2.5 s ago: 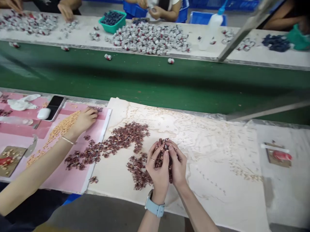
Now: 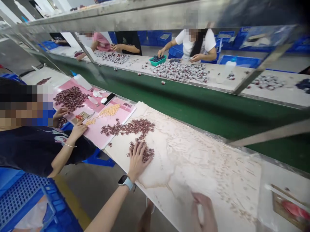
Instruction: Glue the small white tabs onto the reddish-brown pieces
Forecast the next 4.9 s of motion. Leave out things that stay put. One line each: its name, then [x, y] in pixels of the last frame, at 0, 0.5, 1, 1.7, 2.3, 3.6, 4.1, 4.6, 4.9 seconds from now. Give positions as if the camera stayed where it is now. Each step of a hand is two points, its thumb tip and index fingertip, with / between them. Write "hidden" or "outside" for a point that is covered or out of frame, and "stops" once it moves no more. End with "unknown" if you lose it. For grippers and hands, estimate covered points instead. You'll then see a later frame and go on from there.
bunch of reddish-brown pieces: [141, 147] [138, 133] [135, 133] [140, 135] [188, 165] hidden hidden hidden hidden
bunch of reddish-brown pieces: [114, 130] [114, 130] [114, 130] [114, 130] [114, 130] [114, 130] [114, 130] [114, 130] [127, 130]
left hand: [151, 157]/[146, 144] [135, 141]/[129, 130] [131, 134]/[121, 126] [136, 127]/[137, 125] [189, 158]/[189, 153] unknown

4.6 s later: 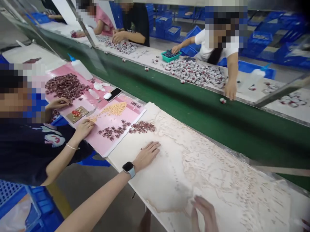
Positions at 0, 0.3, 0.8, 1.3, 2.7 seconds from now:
bunch of reddish-brown pieces: [122, 130] [130, 133] [134, 131] [137, 136] [152, 146]
left hand: [158, 155]/[160, 151] [134, 137]/[130, 128] [126, 129]/[123, 121] [132, 137]/[130, 129] [153, 137]/[154, 135]

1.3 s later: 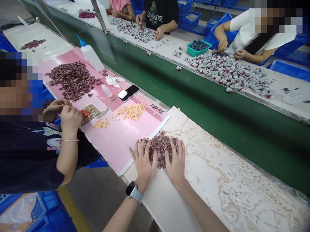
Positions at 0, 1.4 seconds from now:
bunch of reddish-brown pieces: [159, 148] [191, 174]
left hand: [155, 151]/[152, 140] [191, 161]/[188, 156]
right hand: [167, 150]/[169, 139] [195, 161]/[189, 155]

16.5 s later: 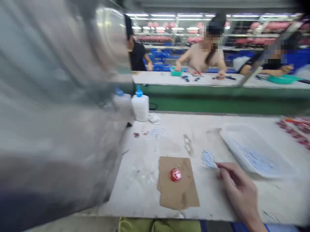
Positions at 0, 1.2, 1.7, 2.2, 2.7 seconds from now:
small white tab: hidden hidden [209, 173] [200, 175] [184, 174]
right hand: [224, 172]/[220, 169] [222, 183]/[210, 176] [214, 175]/[209, 174] [203, 176]/[202, 177] [190, 176]/[185, 176]

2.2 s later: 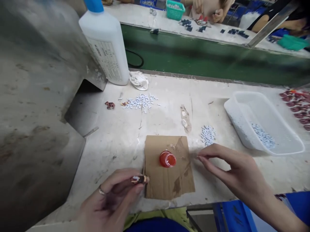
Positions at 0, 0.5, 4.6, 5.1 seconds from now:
small reddish-brown piece: [139, 179] [135, 180] [186, 93] [186, 93]
small white tab: [196, 157] [176, 160] hidden hidden
small white tab: hidden hidden [173, 160] [180, 180]
right hand: [200, 158]/[199, 160] [184, 163]/[179, 164] [183, 162]/[176, 164] [187, 180]/[186, 189]

